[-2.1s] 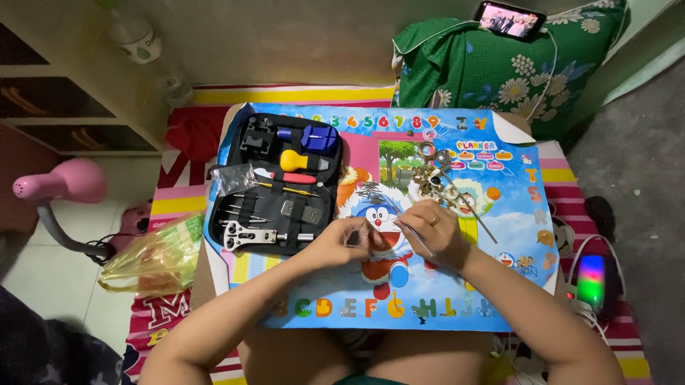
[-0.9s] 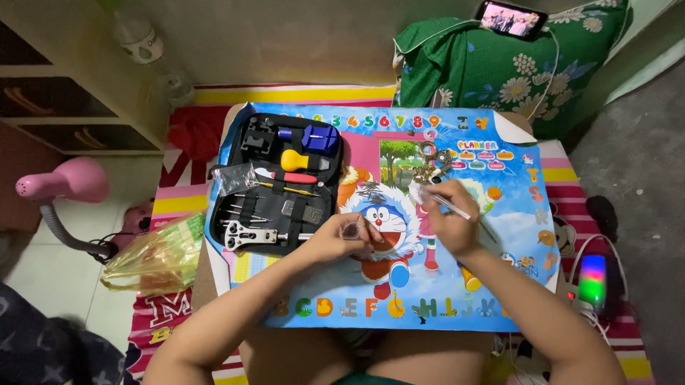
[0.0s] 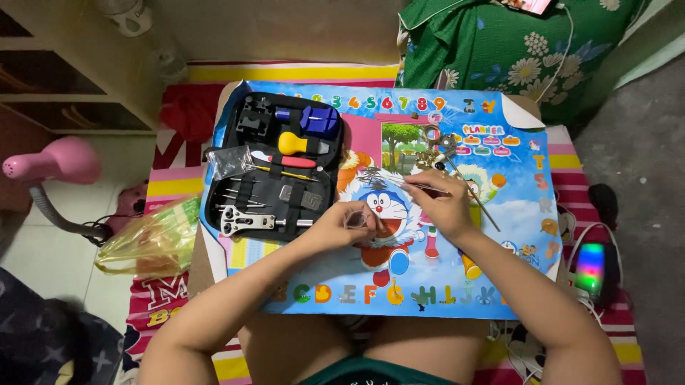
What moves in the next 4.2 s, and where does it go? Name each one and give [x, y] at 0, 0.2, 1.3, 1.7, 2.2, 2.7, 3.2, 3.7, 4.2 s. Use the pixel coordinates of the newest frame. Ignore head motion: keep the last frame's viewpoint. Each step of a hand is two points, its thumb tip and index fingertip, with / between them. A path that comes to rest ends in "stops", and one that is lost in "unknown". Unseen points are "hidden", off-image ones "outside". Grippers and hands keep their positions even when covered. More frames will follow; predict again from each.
metal tweezers: [417, 185] [416, 186] [437, 205] [430, 209] [417, 181] [421, 178] [423, 205] [417, 218] [423, 183]
right hand: [404, 186]/[402, 181] [405, 186]/[403, 180] [412, 209]/[415, 207] [404, 214]/[407, 211] [407, 182]/[407, 177] [405, 177]/[404, 172] [398, 210]/[398, 208] [390, 225]/[388, 219] [408, 186]/[408, 181]

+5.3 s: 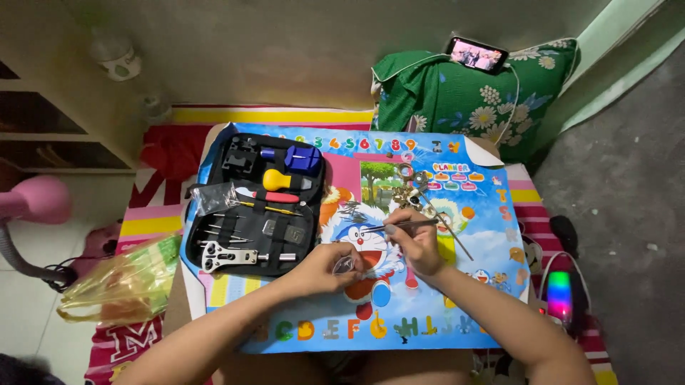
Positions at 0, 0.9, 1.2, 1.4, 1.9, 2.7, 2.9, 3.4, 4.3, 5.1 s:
metal tweezers: [401, 226] [367, 244] [367, 254] [360, 255] [369, 263] [400, 218] [401, 217] [420, 248] [407, 266] [404, 263]
right hand: [385, 226]/[384, 225] [350, 243]/[338, 235] [351, 252]/[340, 242] [348, 253]/[339, 244] [349, 258]/[343, 247] [386, 216]/[383, 214] [386, 214]/[383, 212] [394, 238]/[390, 243] [388, 266]/[385, 263] [388, 261]/[385, 256]

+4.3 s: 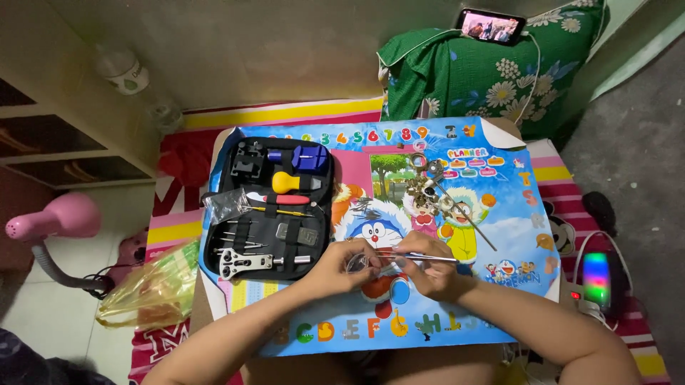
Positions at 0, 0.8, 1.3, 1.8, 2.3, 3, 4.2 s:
metal tweezers: [417, 256] [414, 252] [412, 251] [432, 222] [407, 212] [417, 243] [411, 214]
right hand: [398, 257]/[394, 253] [397, 251]/[394, 247] [394, 252]/[391, 247] [406, 214]/[406, 213] [393, 211]/[392, 207] [395, 244]/[395, 245] [396, 214]/[392, 211]

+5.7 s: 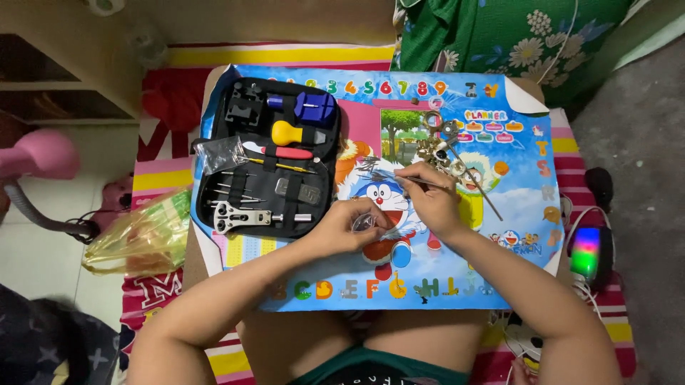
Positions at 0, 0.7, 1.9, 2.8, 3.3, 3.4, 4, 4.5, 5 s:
metal tweezers: [417, 181] [432, 188] [431, 179] [412, 210] [433, 207] [433, 209] [432, 212] [429, 234] [426, 201]
right hand: [399, 176]/[395, 174] [411, 190]/[408, 185] [408, 181]/[407, 175] [395, 216]/[396, 213] [418, 217]/[414, 218] [417, 217]/[413, 220] [417, 216]/[415, 219] [412, 240]/[410, 245] [410, 198]/[404, 196]

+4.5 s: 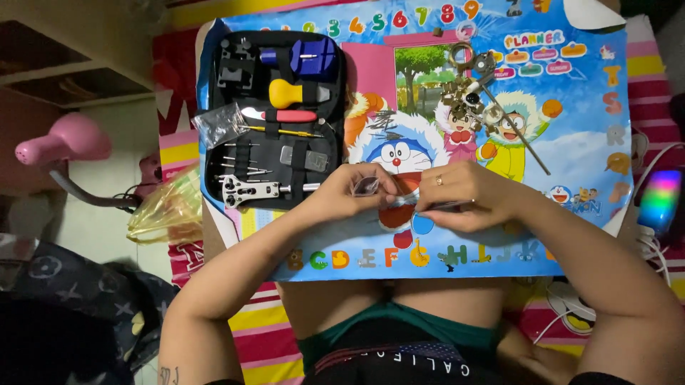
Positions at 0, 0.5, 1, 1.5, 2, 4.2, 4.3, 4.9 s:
metal tweezers: [446, 205] [445, 164] [452, 132] [448, 139] [430, 172] [409, 198] [400, 196] [442, 164]
small clear plastic bag: [376, 190] [373, 190] [376, 192] [379, 195] [372, 195] [354, 216] [326, 214] [360, 198]
left hand: [392, 200]/[394, 192] [389, 203]/[392, 193] [395, 207]/[398, 197] [393, 207]/[397, 198] [392, 208]/[395, 197] [343, 233]/[332, 227] [330, 227]/[327, 225] [375, 219]/[377, 210]
right hand: [425, 213]/[424, 218] [425, 161]/[417, 158] [444, 134]/[429, 136] [441, 138]/[429, 140] [439, 141]/[426, 143] [402, 185]/[399, 188] [395, 189]/[392, 194] [409, 157]/[409, 156]

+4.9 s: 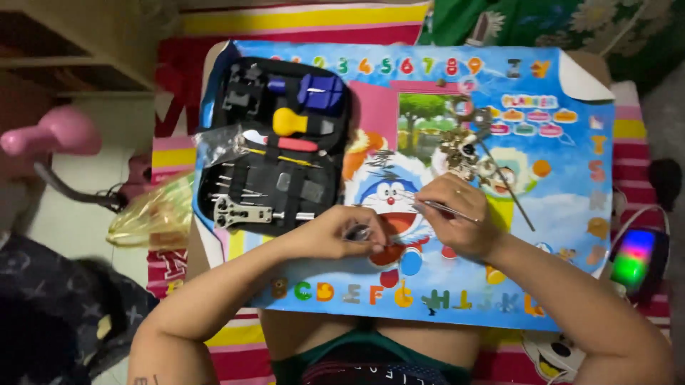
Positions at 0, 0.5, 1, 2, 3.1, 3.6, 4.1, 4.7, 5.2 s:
metal tweezers: [447, 210] [448, 189] [438, 224] [444, 180] [457, 203] [443, 208] [452, 178] [439, 214] [450, 183]
small clear plastic bag: [364, 234] [371, 233] [374, 225] [375, 228] [373, 232] [370, 224] [373, 222] [373, 224] [374, 230]
left hand: [378, 256]/[380, 247] [388, 249]/[390, 242] [391, 241]/[391, 232] [391, 242]/[392, 234] [391, 245]/[394, 238] [385, 242]/[389, 233] [388, 236]/[389, 228] [389, 240]/[389, 229] [390, 249]/[391, 239]
right hand: [416, 200]/[416, 199] [422, 184]/[419, 184] [416, 226]/[411, 228] [424, 174]/[421, 175] [432, 201]/[429, 200] [418, 209]/[418, 205] [429, 175]/[427, 173] [421, 218]/[429, 216] [427, 184]/[428, 181]

